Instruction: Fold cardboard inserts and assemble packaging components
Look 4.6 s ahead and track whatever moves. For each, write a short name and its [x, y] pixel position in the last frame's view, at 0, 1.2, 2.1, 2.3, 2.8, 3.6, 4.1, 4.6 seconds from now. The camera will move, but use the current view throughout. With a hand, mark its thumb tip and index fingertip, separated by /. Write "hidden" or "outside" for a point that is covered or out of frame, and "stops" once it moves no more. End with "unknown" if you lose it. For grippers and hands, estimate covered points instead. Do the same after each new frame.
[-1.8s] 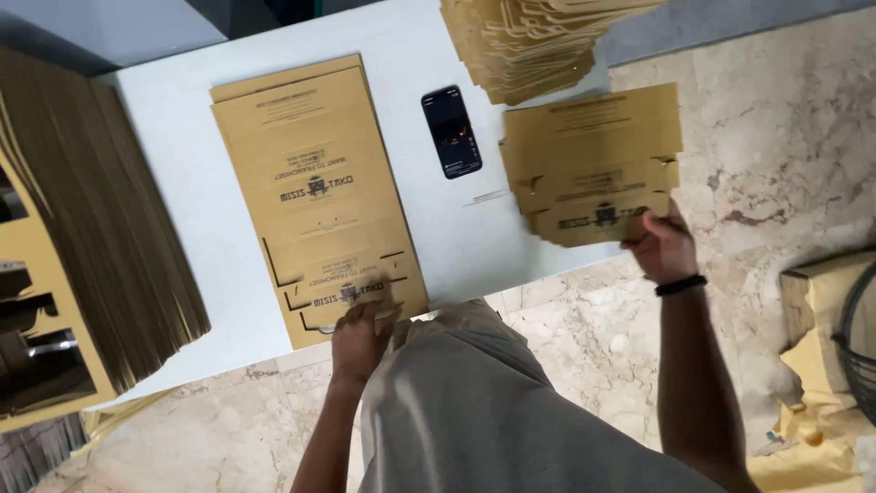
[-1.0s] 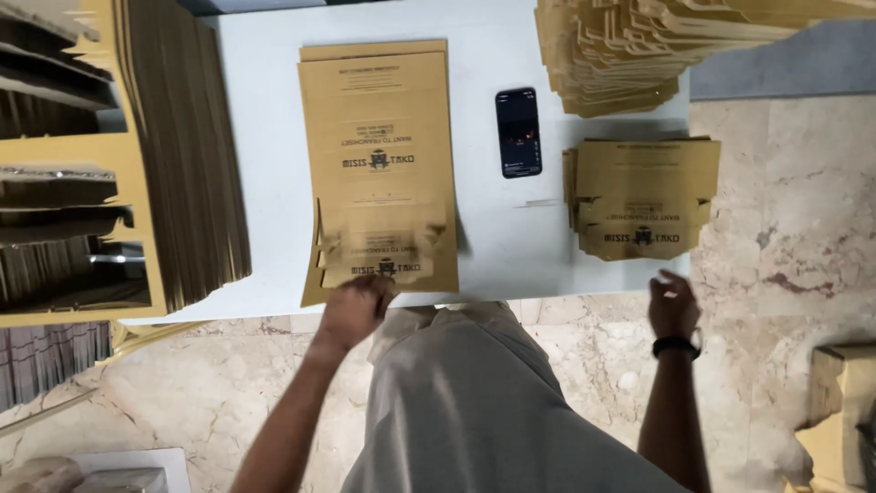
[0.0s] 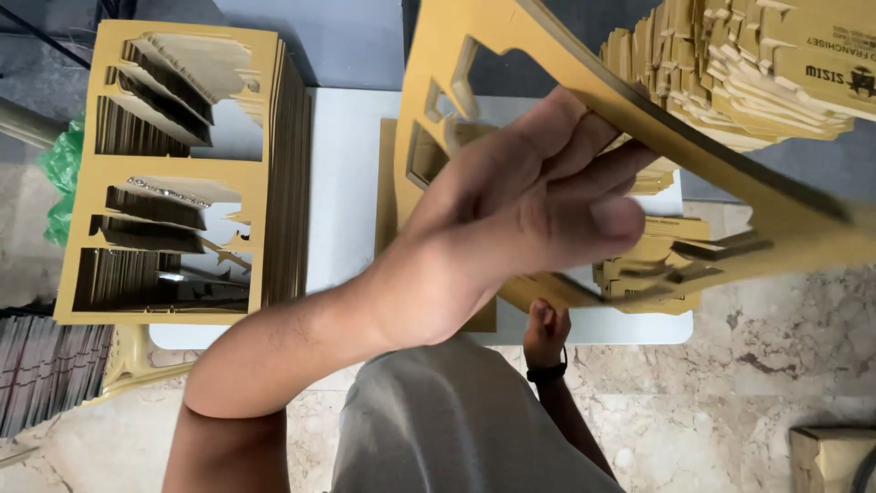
bunch of die-cut cardboard sheets with window cutouts: [575, 151] [430, 234] [426, 225] [427, 227] [428, 225] [426, 234] stops
left hand: [616, 216]/[671, 119] [371, 252]/[365, 262] [377, 250]/[371, 262] [382, 251]/[373, 263] [386, 239]/[376, 255] [370, 272]/[364, 269] [370, 282]/[364, 276] [370, 282]/[361, 283]
right hand: [526, 300]/[533, 325] [474, 298]/[478, 298] [382, 249]/[393, 264] [386, 251]/[390, 262] [390, 254]/[392, 265] [392, 266]/[392, 279] [374, 279]/[394, 288] [372, 274]/[389, 291]

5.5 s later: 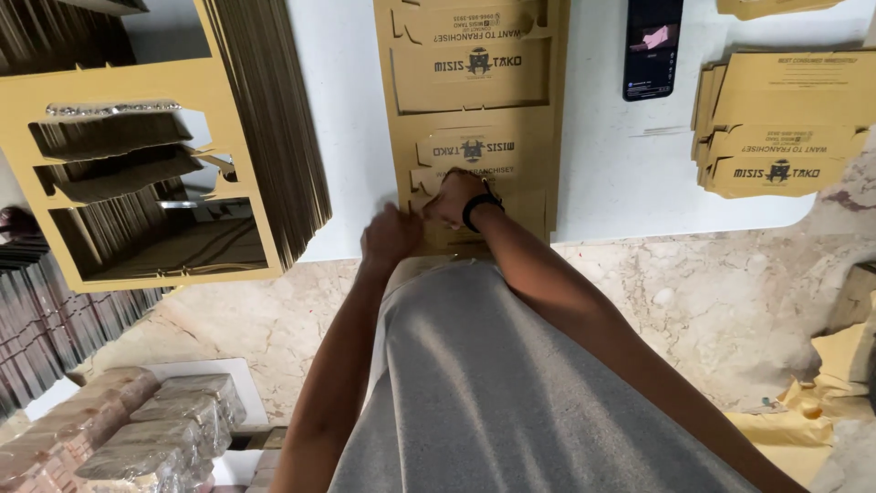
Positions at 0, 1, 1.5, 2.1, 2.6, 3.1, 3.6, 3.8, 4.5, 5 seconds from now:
left hand: [419, 221]/[395, 219] [425, 192]/[398, 186] [404, 171]/[389, 164] [428, 166]/[421, 155] [408, 189]/[371, 166] [442, 233]/[443, 248] [462, 252]/[459, 256] [446, 241]/[436, 249] [510, 210]/[549, 153] [522, 228]/[536, 147]
right hand: [429, 219]/[453, 224] [435, 208]/[442, 217] [432, 192]/[447, 208] [436, 177]/[446, 188] [477, 189]/[479, 210] [468, 247]/[485, 237] [464, 241]/[488, 246] [469, 236]/[486, 239] [533, 238]/[526, 251] [547, 236]/[548, 258]

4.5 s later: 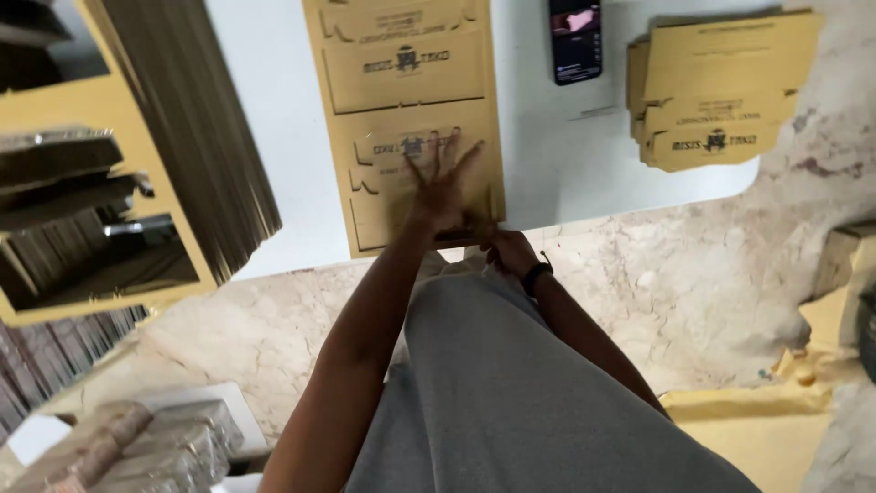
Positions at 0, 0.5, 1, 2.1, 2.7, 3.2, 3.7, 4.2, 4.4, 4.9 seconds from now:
bunch of die-cut cardboard sheets with window cutouts: [409, 116] [407, 108] [404, 112] [402, 110] [392, 102] [396, 114] stops
left hand: [454, 205]/[481, 144] [468, 221]/[472, 141] [446, 148]/[399, 99] [458, 124]/[385, 87] [444, 136]/[382, 88] [467, 152]/[395, 102] [469, 148]/[396, 106] [468, 141]/[395, 105] [464, 136]/[393, 104] [446, 144]/[391, 107]
right hand: [486, 231]/[483, 245] [491, 227]/[497, 248] [476, 165]/[496, 150] [476, 143]/[479, 144] [456, 138]/[463, 133] [488, 164]/[487, 158] [473, 167]/[487, 167] [478, 179]/[490, 183] [477, 184]/[486, 189] [468, 188]/[481, 189]

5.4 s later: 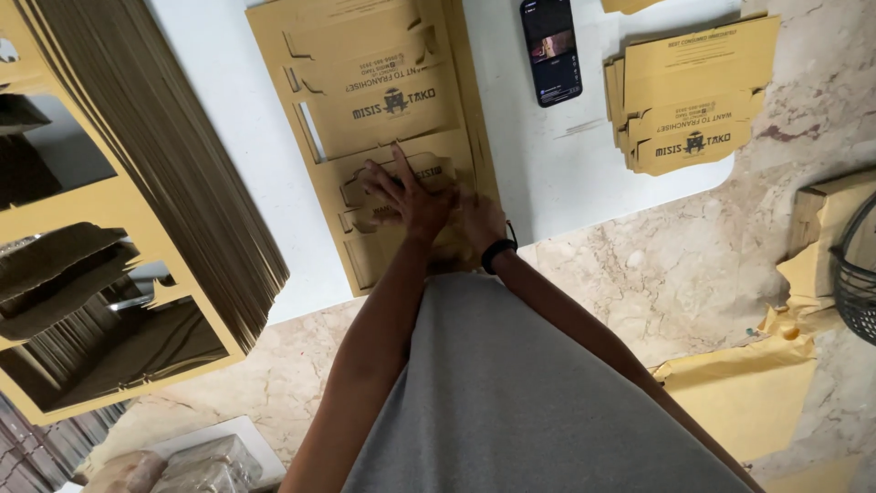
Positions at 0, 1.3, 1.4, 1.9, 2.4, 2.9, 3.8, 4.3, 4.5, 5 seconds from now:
bunch of die-cut cardboard sheets with window cutouts: [391, 148] [387, 155] [388, 154] [392, 153] [392, 154] [405, 156] [413, 156] [453, 148] [444, 216] [71, 421]
bunch of printed cardboard box blanks: hidden hidden hidden hidden [417, 212] [421, 205] [420, 177] stops
left hand: [458, 184]/[391, 149] [444, 174]/[385, 153] [444, 177]/[387, 153] [405, 190]/[365, 163] [354, 191]/[321, 162] [356, 196]/[329, 164] [384, 210]/[356, 170] [419, 226]/[398, 182] [396, 324]/[350, 312] outside
right hand: [460, 190]/[463, 212] [455, 178]/[458, 188] [456, 169]/[455, 186] [461, 163]/[460, 182] [466, 154]/[461, 172] [487, 149]/[476, 161] [505, 139]/[495, 164] [535, 157]/[556, 99] [517, 190]/[535, 124] [313, 329]/[290, 287]

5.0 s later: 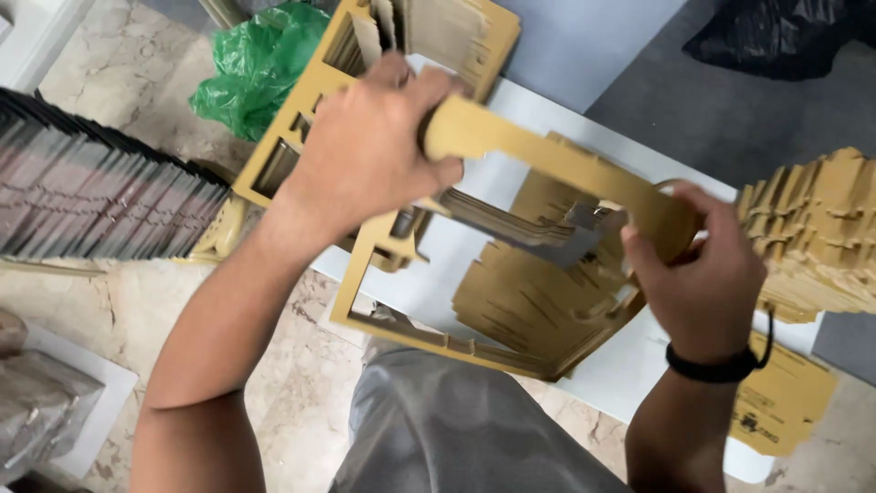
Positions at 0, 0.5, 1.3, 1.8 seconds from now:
bunch of die-cut cardboard sheets with window cutouts: [547, 159] [363, 16] [397, 123] [395, 114]
left hand: [444, 155]/[460, 85] [275, 4]/outside [347, 97]/[354, 94] [321, 91]/[346, 78]
right hand: [636, 229]/[678, 193] [436, 93]/[468, 58] [429, 159]/[460, 142] [477, 33]/[523, 15]

